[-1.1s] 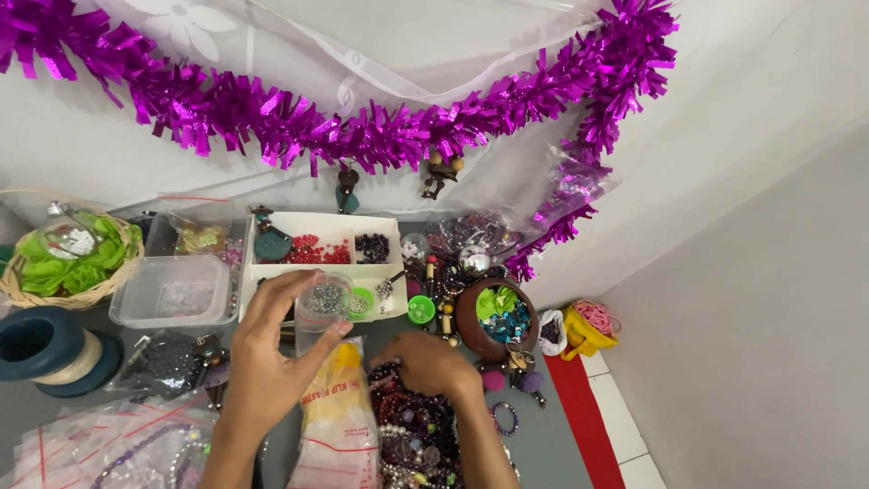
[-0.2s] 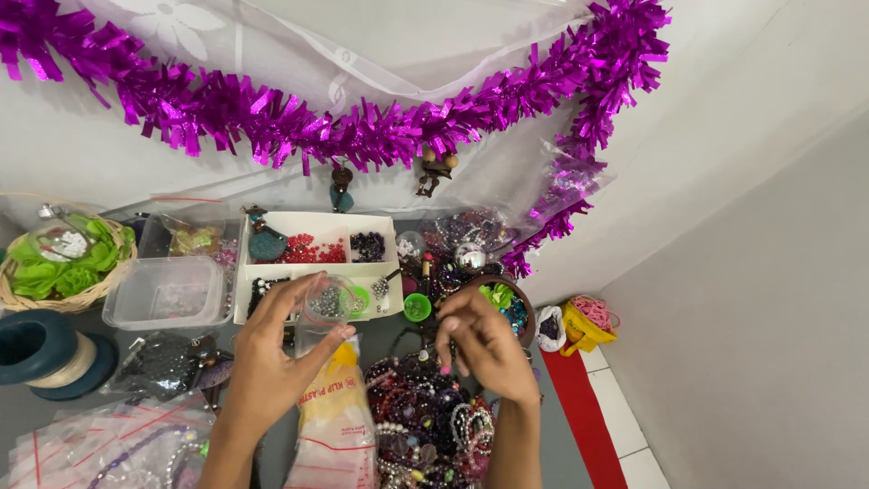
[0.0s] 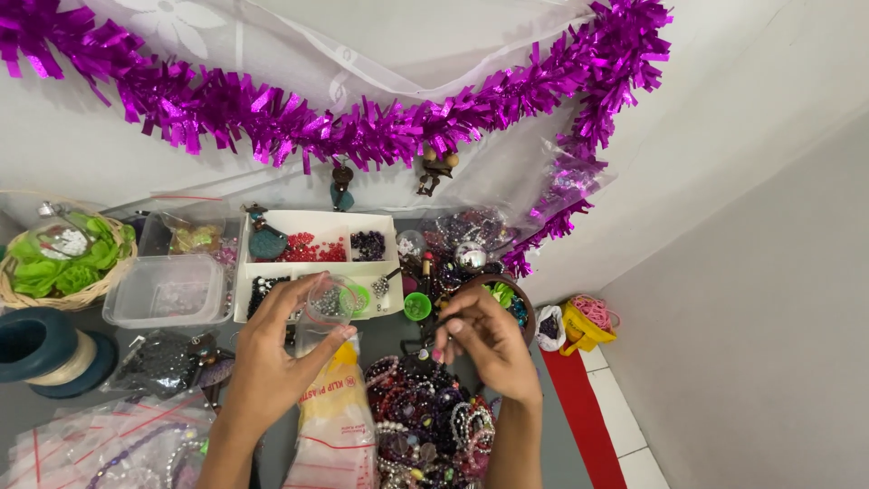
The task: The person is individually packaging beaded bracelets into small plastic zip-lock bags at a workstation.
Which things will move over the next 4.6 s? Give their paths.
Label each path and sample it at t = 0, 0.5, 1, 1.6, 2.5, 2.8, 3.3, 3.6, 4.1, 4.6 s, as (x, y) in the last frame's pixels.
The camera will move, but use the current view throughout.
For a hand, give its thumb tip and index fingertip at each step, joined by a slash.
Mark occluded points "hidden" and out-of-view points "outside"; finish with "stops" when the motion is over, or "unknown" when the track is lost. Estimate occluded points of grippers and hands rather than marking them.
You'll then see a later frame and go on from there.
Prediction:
small clear zip-lock bag: (327, 310) (329, 313) (326, 317) (335, 328) (334, 332) (336, 331) (337, 334) (355, 345) (362, 339) (365, 341)
purple beaded bracelet with pale charm: hidden hidden hidden hidden hidden hidden (403, 335) (404, 317) (398, 317) (379, 324)
pink beaded bracelet: hidden hidden hidden (399, 335) (390, 385) stops
left hand: (346, 330)/(325, 275) (349, 332)/(332, 280) (349, 332)/(333, 284) (352, 352)/(344, 293) (345, 358)/(341, 297) (350, 352)/(342, 293) (357, 362)/(349, 297) (379, 373)/(371, 306) (391, 363)/(366, 299) (396, 364)/(372, 300)
right hand: (453, 321)/(445, 321) (392, 352)/(383, 353) (397, 382)/(404, 367) (421, 309)/(411, 316) (434, 366)/(444, 371) (448, 360)/(444, 369) (441, 322)/(413, 314) (439, 309)/(426, 297) (437, 311)/(425, 296) (410, 313)/(408, 298)

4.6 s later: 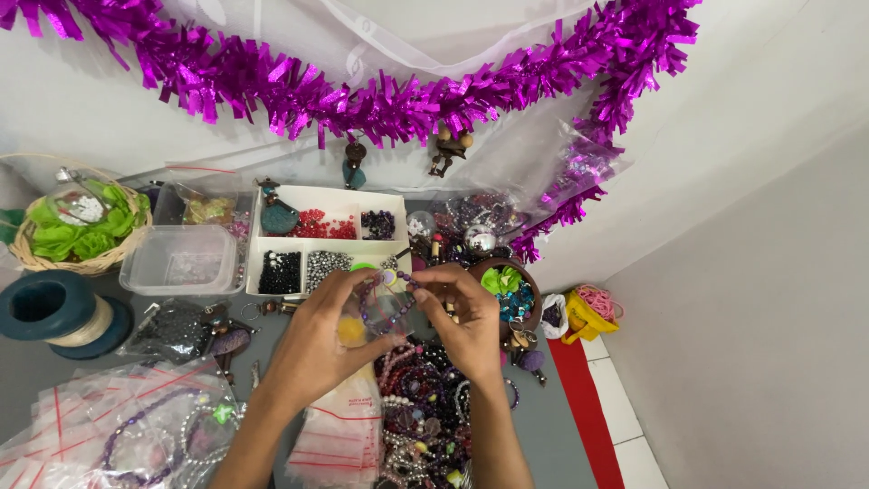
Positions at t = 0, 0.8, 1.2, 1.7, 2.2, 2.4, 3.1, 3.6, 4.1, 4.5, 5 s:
small clear zip-lock bag: (372, 318) (370, 303) (377, 294) (364, 284) (367, 271) (358, 261) (377, 276) (384, 292) (380, 278) (375, 288) (380, 297)
purple beaded bracelet with pale charm: (387, 302) (372, 303) (375, 316) (369, 309) (383, 285) (377, 273) (387, 288) (386, 301) (370, 302) (360, 306) (363, 308)
left hand: (402, 341)/(381, 278) (399, 329)/(371, 259) (365, 298)/(363, 283) (330, 279)/(330, 266) (353, 302)/(323, 265) (353, 292)/(318, 256) (363, 306)/(339, 266) (367, 306)/(351, 283) (361, 299)/(349, 277) (362, 294)/(354, 267) (365, 301)/(356, 279)
right hand: (418, 292)/(417, 277) (391, 312)/(392, 302) (413, 284)/(416, 263) (390, 304)/(392, 285) (417, 277)/(417, 266) (421, 272)/(423, 254) (420, 272)/(426, 250) (406, 288)/(406, 272) (410, 283)/(425, 244) (396, 290)/(409, 272) (384, 296)/(393, 265)

